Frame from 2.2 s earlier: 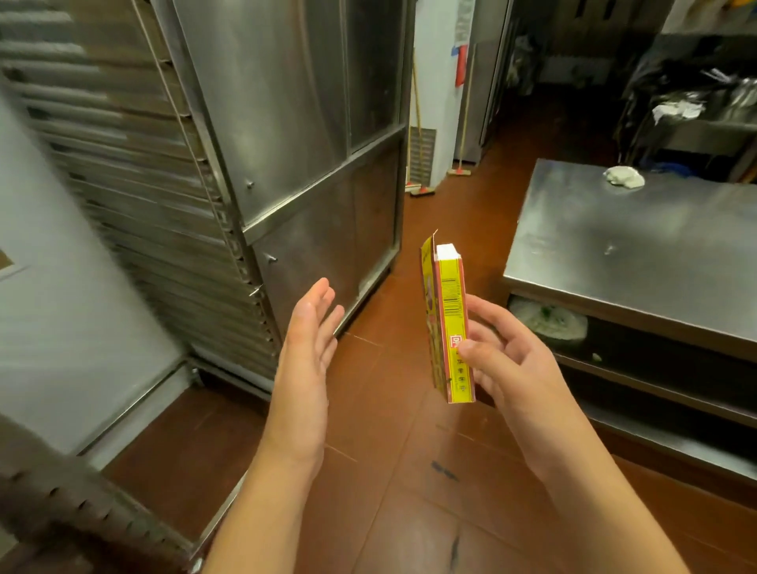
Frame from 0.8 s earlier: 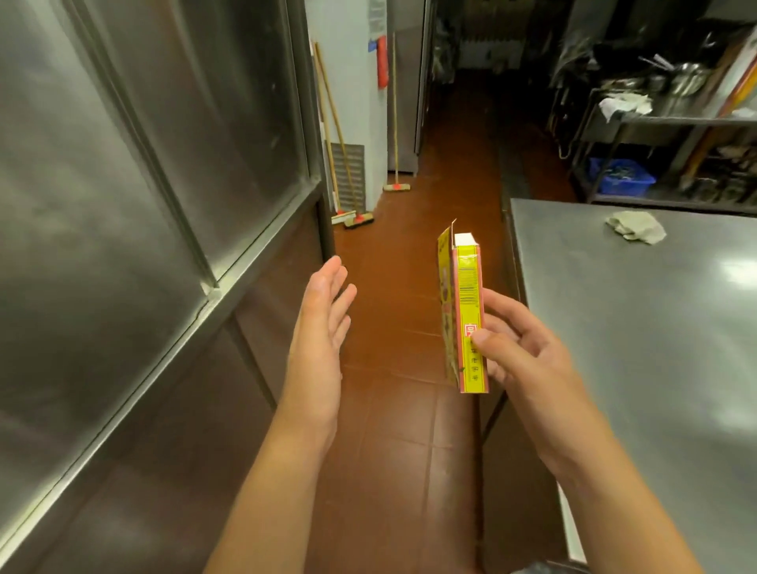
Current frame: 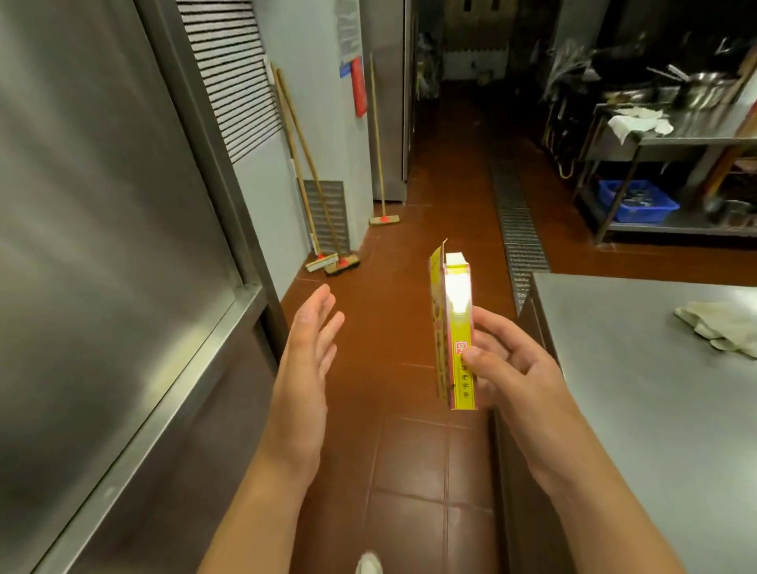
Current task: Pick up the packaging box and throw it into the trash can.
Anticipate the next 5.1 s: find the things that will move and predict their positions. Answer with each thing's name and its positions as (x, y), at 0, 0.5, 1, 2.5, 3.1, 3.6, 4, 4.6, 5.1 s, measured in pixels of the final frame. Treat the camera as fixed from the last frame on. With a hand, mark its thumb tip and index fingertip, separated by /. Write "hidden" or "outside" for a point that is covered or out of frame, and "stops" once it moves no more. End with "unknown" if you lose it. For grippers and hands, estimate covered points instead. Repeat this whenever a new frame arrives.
yellow packaging box: (454, 329) (449, 199) (487, 133) (624, 90) (744, 84) outside outside outside outside
left hand: (312, 306)/(332, 277) (374, 158)/(390, 161) (451, 102)/(456, 110) (600, 63)/(609, 71) (717, 60)/(733, 69) outside outside outside outside
right hand: (464, 350)/(463, 302) (451, 210)/(456, 188) (486, 138)/(493, 128) (619, 92)/(631, 89) (736, 83)/(752, 87) outside outside outside outside

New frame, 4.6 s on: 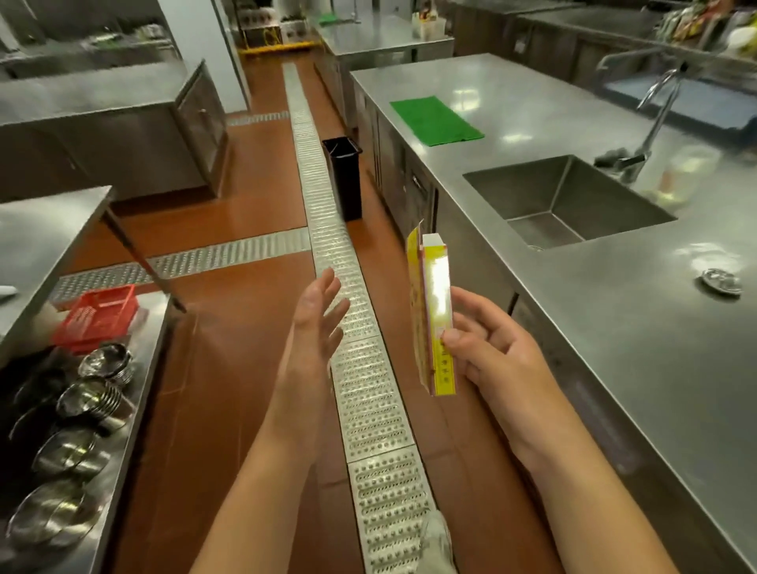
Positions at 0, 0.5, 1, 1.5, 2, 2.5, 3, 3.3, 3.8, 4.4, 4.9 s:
yellow packaging box: (433, 311) (380, 231) (379, 172) (369, 144) (353, 118) (353, 106) (337, 91) (334, 94) (343, 102) (344, 137) (347, 173)
left hand: (315, 290)/(339, 264) (316, 150)/(321, 157) (300, 94)/(311, 103) (325, 64)/(331, 74) (299, 54)/(304, 64) (295, 42)/(302, 51) (297, 36)/(301, 43) (292, 35)/(297, 46) (298, 40)/(303, 49) (309, 67)/(313, 77) (316, 111)/(321, 117)
right hand: (438, 337)/(440, 289) (385, 190)/(383, 169) (352, 118)/(359, 111) (358, 90)/(361, 87) (338, 68)/(338, 67) (332, 57)/(331, 56) (327, 48)/(323, 50) (321, 51)/(317, 52) (322, 59)/(321, 56) (328, 94)/(329, 91) (330, 134)/(334, 131)

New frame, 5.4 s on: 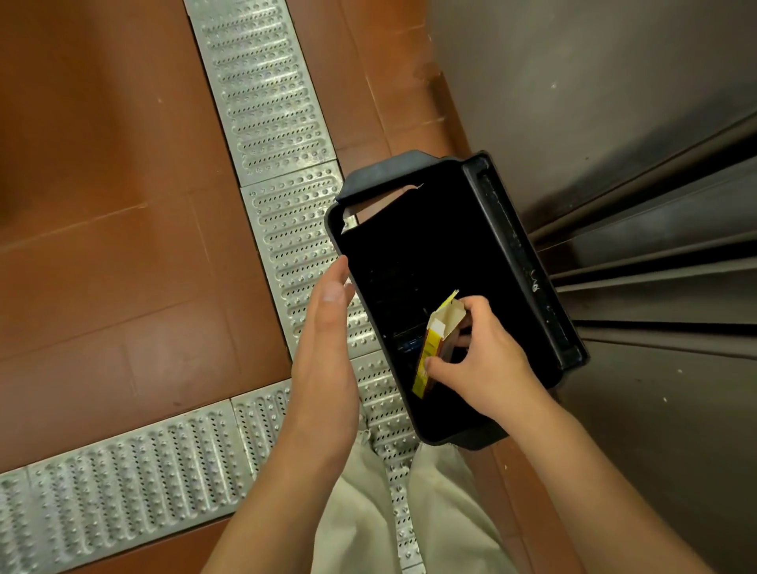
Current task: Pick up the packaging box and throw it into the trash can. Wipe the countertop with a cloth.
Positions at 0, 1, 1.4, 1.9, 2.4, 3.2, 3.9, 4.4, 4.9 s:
left hand: (332, 286)/(352, 246) (317, 243)/(345, 206) unknown
right hand: (421, 360)/(447, 310) (475, 269)/(462, 243) outside unknown

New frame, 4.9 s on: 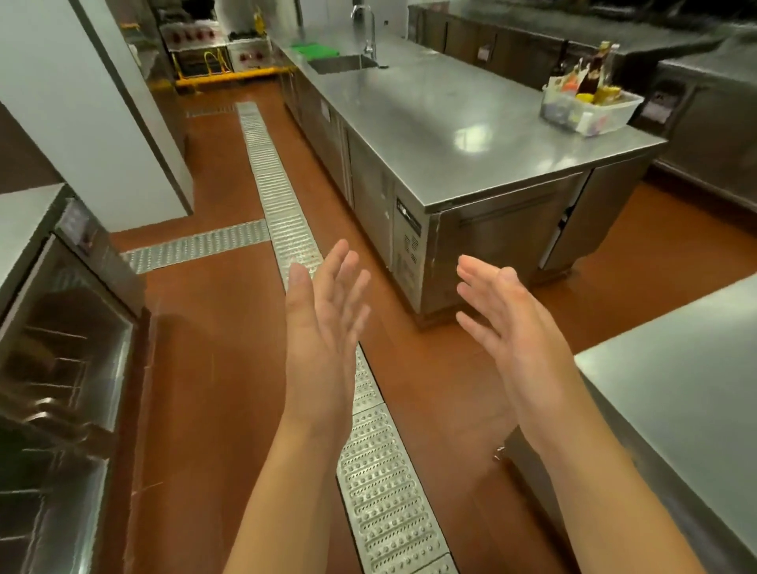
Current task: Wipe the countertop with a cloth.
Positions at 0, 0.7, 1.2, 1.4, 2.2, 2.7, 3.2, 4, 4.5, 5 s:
left hand: (303, 263)/(354, 238) (498, 98)/(512, 102) (519, 56)/(537, 62) (558, 66)/(575, 76) (665, 27)/(677, 34) (755, 28)/outside outside outside outside outside
right hand: (500, 264)/(460, 248) (598, 119)/(566, 122) (604, 68)/(593, 77) (643, 80)/(635, 88) (741, 46)/(751, 51) outside outside outside outside outside

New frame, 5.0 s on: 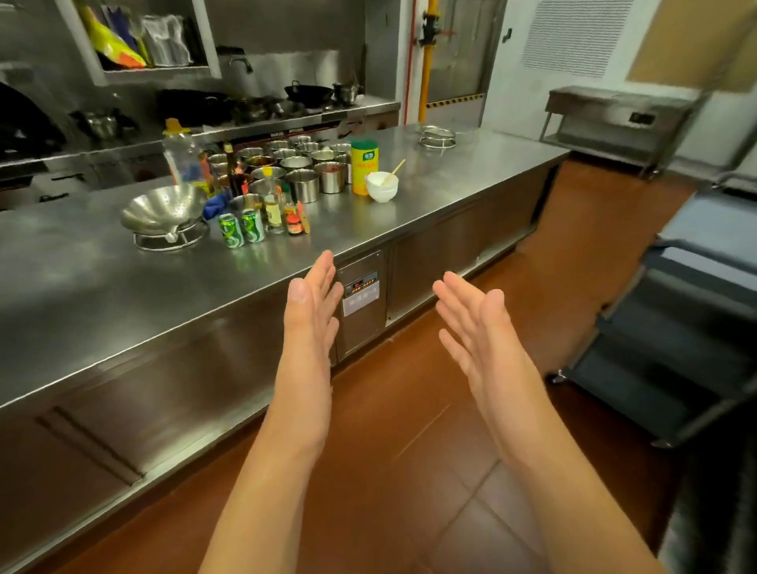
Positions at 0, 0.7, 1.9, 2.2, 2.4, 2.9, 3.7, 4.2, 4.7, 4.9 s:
left hand: (297, 281)/(329, 249) (438, 147)/(450, 147) (533, 97)/(539, 106) (542, 96)/(547, 104) (548, 90)/(554, 96) (606, 84)/(613, 91) (637, 72)/(642, 77) (666, 75)/(671, 80) (656, 70)/(654, 76) (645, 68)/(643, 73)
right hand: (494, 290)/(438, 265) (533, 161)/(507, 164) (569, 109)/(564, 114) (581, 104)/(571, 112) (589, 91)/(582, 104) (636, 91)/(631, 103) (671, 77)/(664, 83) (698, 80)/(693, 85) (682, 75)/(672, 80) (668, 71)/(659, 75)

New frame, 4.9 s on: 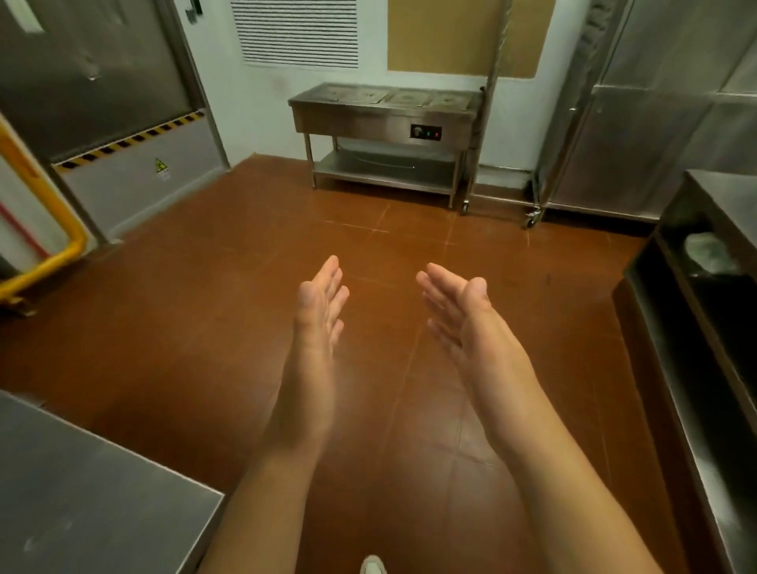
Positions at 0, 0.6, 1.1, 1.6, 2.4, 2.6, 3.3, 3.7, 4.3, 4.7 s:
left hand: (315, 282)/(341, 250) (258, 148)/(269, 145) (154, 134)/(152, 133) (61, 127)/(60, 130) outside outside outside outside outside outside
right hand: (470, 279)/(427, 258) (342, 151)/(322, 156) (242, 118)/(217, 133) (146, 108)/(129, 124) (18, 101)/outside outside outside outside outside outside

